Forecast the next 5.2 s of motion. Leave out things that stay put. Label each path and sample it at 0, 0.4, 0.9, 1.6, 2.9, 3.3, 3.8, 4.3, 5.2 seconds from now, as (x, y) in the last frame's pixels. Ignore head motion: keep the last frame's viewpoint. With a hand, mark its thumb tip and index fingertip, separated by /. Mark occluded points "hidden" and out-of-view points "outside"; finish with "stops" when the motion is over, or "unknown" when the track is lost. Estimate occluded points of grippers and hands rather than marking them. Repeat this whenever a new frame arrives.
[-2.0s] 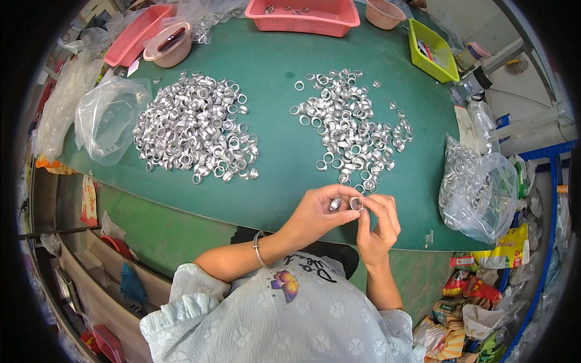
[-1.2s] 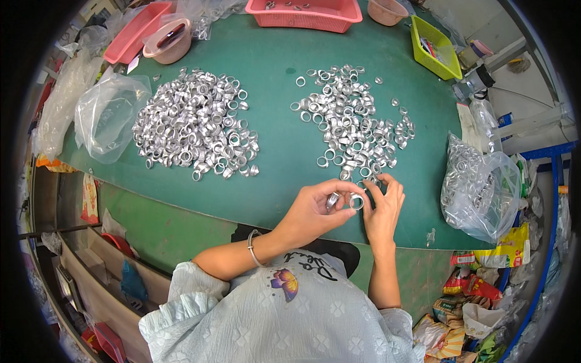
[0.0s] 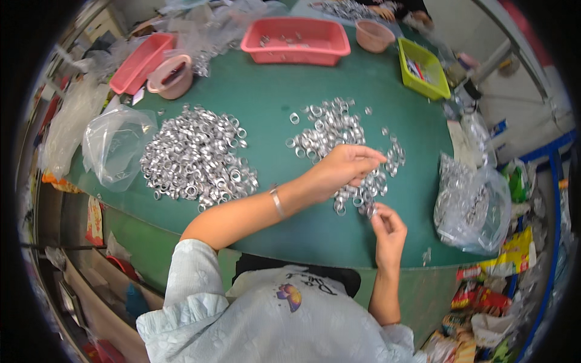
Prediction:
bunch of silver rings: hidden (336, 225) hidden hidden (329, 236) (328, 238) (321, 234) (330, 233) (326, 231)
silver ring: (371, 211) (364, 224) (352, 223) (347, 221) hidden hidden hidden hidden hidden
silver ring: hidden hidden hidden (374, 227) (371, 235) (361, 236) (329, 224) hidden hidden
silver ring: hidden hidden hidden hidden (361, 208) (361, 208) (361, 208) (356, 227) (332, 225)
left hand: (377, 164)/(383, 164) (359, 231)/(364, 213) (345, 227)/(356, 213) (338, 225)/(350, 214) (332, 217)/(345, 228) (353, 243)/(358, 226) (328, 212)/(337, 227) (352, 242)/(357, 218) (339, 221)/(348, 223)
right hand: (373, 217)/(373, 212) (364, 233)/(369, 217) (370, 217)/(377, 203) (384, 227)/(373, 215) (381, 238)/(372, 224) (367, 239)/(366, 228) (361, 220)/(373, 206) (362, 226)/(356, 225) (366, 218)/(362, 214)

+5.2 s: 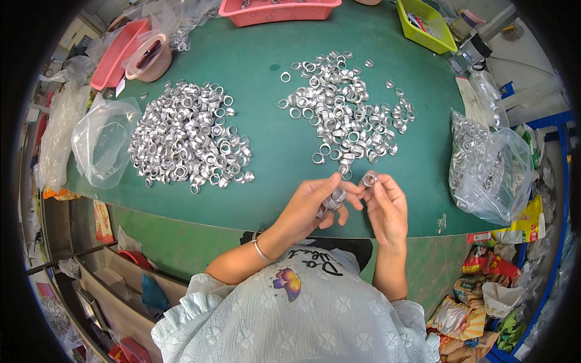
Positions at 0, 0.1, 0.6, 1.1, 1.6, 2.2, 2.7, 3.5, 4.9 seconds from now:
bunch of silver rings: (332, 201) (329, 195) (332, 202) (333, 206) (339, 213) (346, 229) (347, 229) (378, 238) (353, 248)
silver ring: (369, 180) (370, 184) (365, 195) (355, 201) (365, 211) (373, 231) (376, 235) (411, 244) (398, 251)
left hand: (347, 188)/(356, 189) (350, 196)/(358, 190) (351, 208)/(354, 194) (353, 213)/(357, 191) (361, 225)/(368, 203) (367, 244)/(380, 227) (365, 247)/(381, 229) (400, 253)/(411, 237) (389, 258)/(398, 242)
right hand: (377, 183)/(372, 179) (380, 185)/(371, 183) (377, 194)/(366, 193) (368, 200)/(357, 197) (367, 223)/(369, 213) (379, 240)/(379, 225) (378, 243)/(377, 232) (416, 246)/(412, 229) (401, 269)/(395, 223)

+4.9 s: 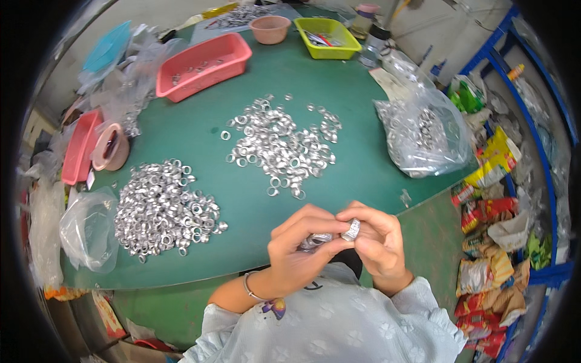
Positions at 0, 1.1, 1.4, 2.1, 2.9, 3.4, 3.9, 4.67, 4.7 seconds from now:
bunch of silver rings: (314, 241) (286, 209) (297, 222) (302, 208) (297, 223) (296, 211) (303, 217) (301, 221) (301, 222)
silver ring: (351, 230) (301, 192) hidden hidden hidden hidden hidden hidden hidden
silver ring: hidden hidden (348, 145) (326, 194) (311, 195) hidden hidden hidden hidden
silver ring: hidden hidden hidden hidden (339, 162) (334, 190) (333, 206) (336, 214) (336, 214)
left hand: (349, 239)/(346, 222) (287, 184)/(298, 184) (305, 202)/(312, 196) (325, 204)/(322, 190) (300, 197)/(318, 190) (311, 204)/(316, 198) (323, 213)/(325, 201) (321, 218)/(328, 206) (321, 218)/(328, 207)
right hand: (360, 242)/(339, 210) (346, 148)/(348, 140) (343, 144)/(343, 139) (331, 205)/(332, 188) (340, 167)/(341, 154) (333, 201)/(331, 183) (324, 217)/(332, 196) (325, 224)/(340, 205) (325, 224)/(340, 205)

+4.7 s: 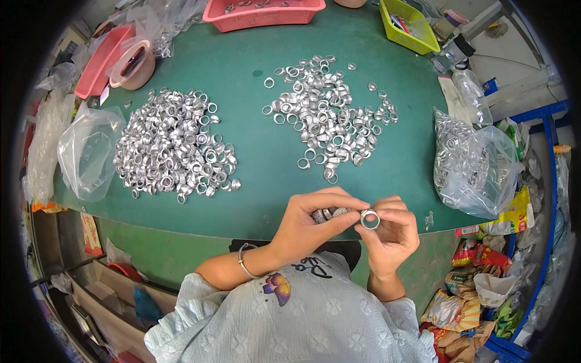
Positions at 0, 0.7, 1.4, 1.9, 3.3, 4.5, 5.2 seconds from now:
silver ring: (369, 220) (371, 221) (371, 221) hidden (353, 203) (342, 201) hidden
left hand: (352, 218)/(364, 208) (355, 223)/(364, 212) (355, 221)/(364, 212) (336, 195)/(346, 196) (346, 215)/(352, 193) (336, 197)/(346, 193) (164, 133)/(172, 123)
right hand: (352, 224)/(377, 212) (353, 230)/(379, 212) (352, 232)/(378, 211) (348, 216)/(346, 201) (349, 213)/(355, 193) (351, 206)/(357, 188) (338, 174)/(341, 144)

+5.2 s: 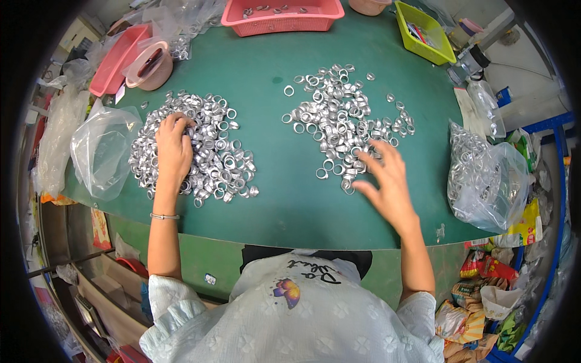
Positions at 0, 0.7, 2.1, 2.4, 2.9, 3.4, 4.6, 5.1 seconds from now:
silver ring: hidden hidden (381, 180) (382, 185) (360, 190) hidden hidden hidden
bunch of silver rings: hidden hidden hidden hidden (346, 202) (341, 195) (329, 181) (344, 188)
left hand: (183, 136)/(191, 125) (274, 184)/(283, 168) (351, 202)/(362, 196) (349, 197)/(356, 183) (356, 185)/(361, 186) (345, 182)/(357, 180) (332, 164)/(345, 178) (352, 163)/(363, 175)
right hand: (356, 185)/(360, 155) (365, 170)/(361, 158) (380, 188)/(384, 172) (381, 193)/(388, 177) (373, 190)/(378, 181) (376, 183)/(379, 173) (366, 174)/(372, 161) (404, 174)/(388, 164)

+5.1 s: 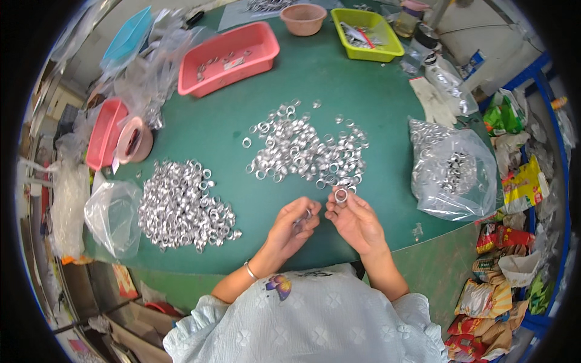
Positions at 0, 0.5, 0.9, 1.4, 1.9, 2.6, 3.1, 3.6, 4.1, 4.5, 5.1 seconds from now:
silver ring: (340, 195) (331, 212) (331, 217) (330, 212) (313, 208) hidden hidden hidden hidden hidden hidden
silver ring: hidden hidden (335, 199) (335, 199) (335, 199) (342, 196) (319, 213) (319, 213) (305, 216) hidden hidden
silver ring: hidden hidden hidden hidden hidden hidden hidden hidden (342, 187) (341, 195) (334, 214)
left hand: (301, 199)/(315, 205) (330, 223)/(330, 199) (326, 216)/(329, 207) (326, 218)/(327, 205) (307, 203)/(324, 207) (315, 209)/(322, 201) (326, 223)/(327, 204) (321, 218)/(328, 206) (308, 216)/(325, 209) (302, 207)/(311, 211) (332, 227)/(334, 206)
right hand: (350, 196)/(335, 190) (342, 205)/(332, 206) (337, 217)/(331, 211) (339, 217)/(331, 210) (353, 195)/(359, 188) (346, 200)/(351, 196) (340, 211)/(330, 213) (327, 222)/(332, 217) (331, 200)/(334, 188) (343, 198)/(343, 190) (344, 209)/(330, 210)

